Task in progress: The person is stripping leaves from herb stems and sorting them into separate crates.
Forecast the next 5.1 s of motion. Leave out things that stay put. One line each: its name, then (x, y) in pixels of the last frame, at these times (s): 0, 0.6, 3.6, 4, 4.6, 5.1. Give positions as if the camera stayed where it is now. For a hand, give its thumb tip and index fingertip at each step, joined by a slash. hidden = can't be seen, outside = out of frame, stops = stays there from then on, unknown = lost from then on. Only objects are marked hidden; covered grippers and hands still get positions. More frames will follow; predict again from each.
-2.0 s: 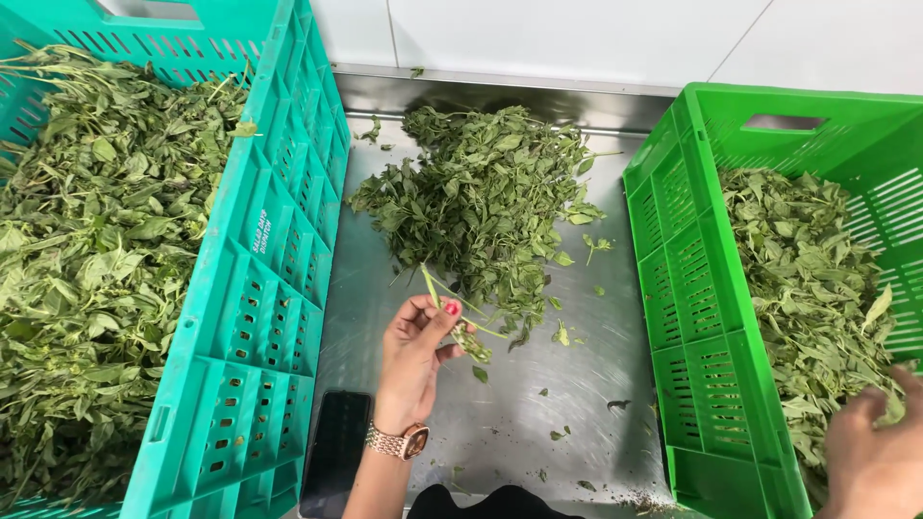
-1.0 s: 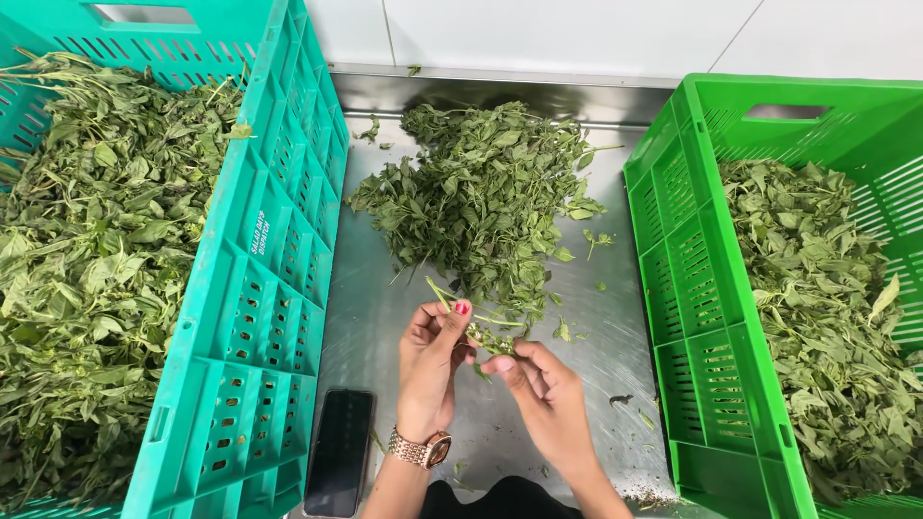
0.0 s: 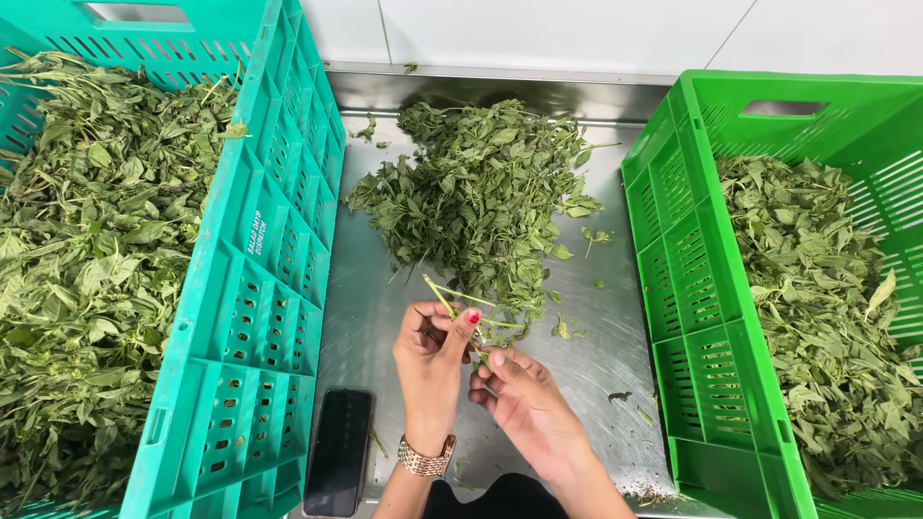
leafy herb sprig with thick stem: hidden hidden hidden (483, 151) (538, 284) (538, 316)
left hand: (470, 315)/(453, 316) (472, 322)/(461, 325) (443, 214)/(454, 196) (460, 175)/(471, 162) (527, 273)/(534, 260) (531, 297)/(528, 275)

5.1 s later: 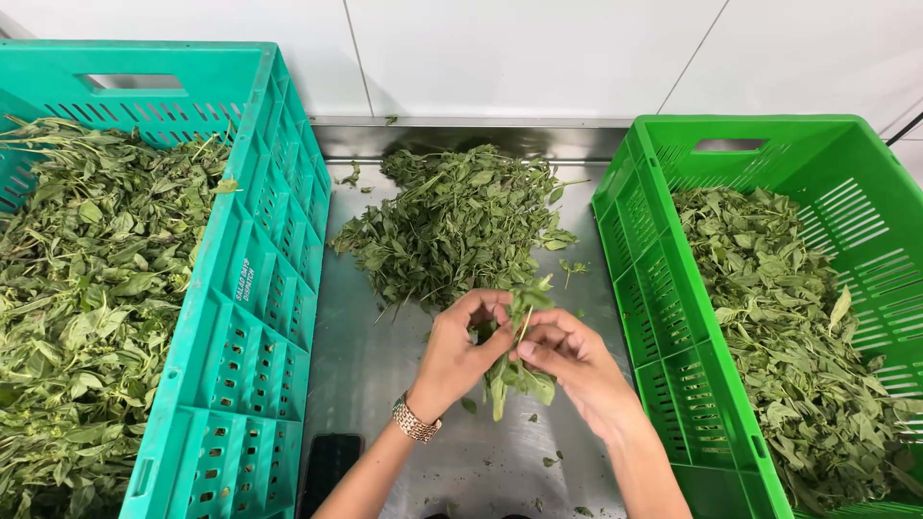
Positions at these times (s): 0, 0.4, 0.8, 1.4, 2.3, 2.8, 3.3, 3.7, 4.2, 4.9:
leafy herb sprig with thick stem: (516, 346) (502, 348) (498, 348) (491, 327) (464, 353) (465, 360) (460, 359) (469, 367) stops
handful of plucked herb leaves: hidden hidden hidden hidden (557, 342) (548, 356) (524, 390) stops
left hand: (508, 329)/(505, 307) (499, 334)/(504, 324) (495, 332)/(506, 333) (478, 330)/(478, 313) (459, 323)/(468, 317) (454, 329)/(458, 325) (459, 329)/(458, 327) (475, 340)/(473, 332) (471, 367)/(490, 332) (470, 350)/(488, 338)
right hand: (529, 344)/(523, 329) (524, 360)/(514, 356) (517, 358)/(509, 361) (505, 340)/(507, 328) (563, 322)/(561, 332) (557, 339)/(567, 356) (505, 359)/(500, 365) (477, 365)/(478, 365) (494, 350)/(488, 362) (488, 342)/(493, 346)

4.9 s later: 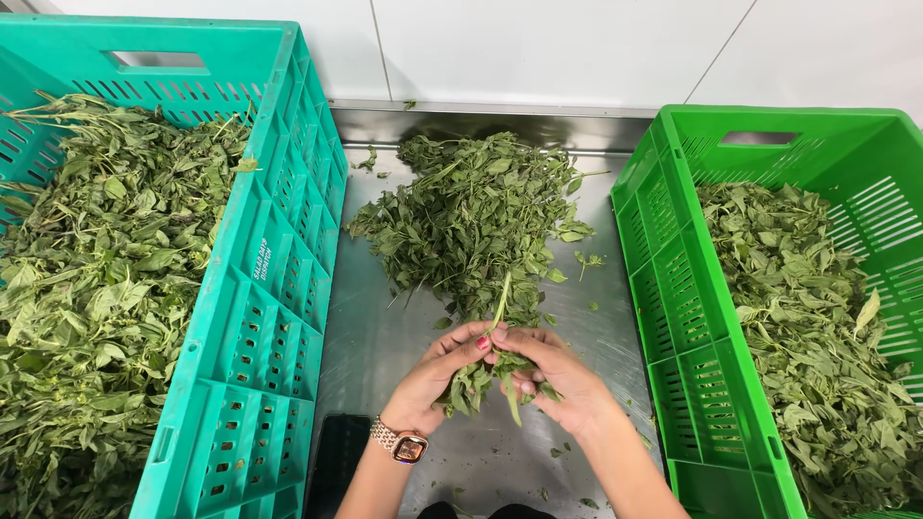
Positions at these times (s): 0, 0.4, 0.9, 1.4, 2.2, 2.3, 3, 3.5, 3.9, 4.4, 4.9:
leafy herb sprig with thick stem: (483, 360) (480, 365) (476, 362) (474, 363) (497, 366) (497, 366) (479, 356) (477, 355) (474, 342) (467, 363) (483, 373)
handful of plucked herb leaves: (534, 383) (535, 379) (539, 382) (531, 388) (532, 382) (532, 382) (532, 385) (526, 390) (557, 405) hidden hidden
left hand: (484, 341)/(502, 330) (481, 344)/(490, 353) (469, 330)/(481, 342) (478, 336)/(485, 343) (498, 356)/(512, 350) (498, 356)/(513, 351) (486, 340)/(491, 341) (484, 337)/(490, 338) (480, 334)/(484, 335) (471, 348)/(473, 355) (477, 364)/(489, 360)
right hand: (502, 334)/(507, 339) (513, 326)/(510, 350) (504, 372)/(505, 359) (496, 376)/(493, 352) (497, 368)/(513, 348) (496, 367)/(513, 353) (499, 374)/(505, 351) (500, 382)/(512, 368) (530, 393)/(542, 381) outside/(648, 511) (600, 467)/(605, 452)

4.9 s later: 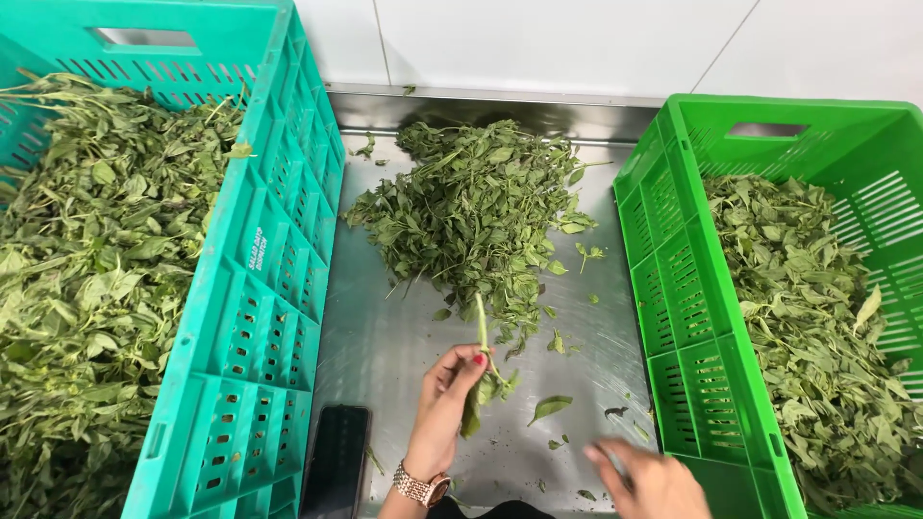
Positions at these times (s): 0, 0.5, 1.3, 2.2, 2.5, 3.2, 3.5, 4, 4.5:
leafy herb sprig with thick stem: (485, 369) (494, 377) (510, 374) (481, 405) (469, 422) (428, 403) (424, 403) (430, 402) (431, 388)
small bunch of plucked herb leaves: hidden hidden hidden (586, 401) (555, 418) (500, 411) (498, 411) (493, 384) hidden
left hand: (478, 360)/(490, 356) (491, 373)/(505, 359) (502, 383)/(501, 377) (456, 365)/(471, 365) (457, 369)/(471, 380) (410, 352)/(424, 357) (407, 354)/(430, 343) (407, 345)/(419, 346) (415, 349)/(426, 345)
right hand: (600, 462)/(604, 447) (504, 384)/(509, 373) (513, 390)/(523, 394) (579, 359)/(571, 364) (534, 365)/(527, 371) (490, 408)/(496, 397) (493, 417)/(500, 408) (485, 384)/(479, 377) (514, 356)/(510, 354)

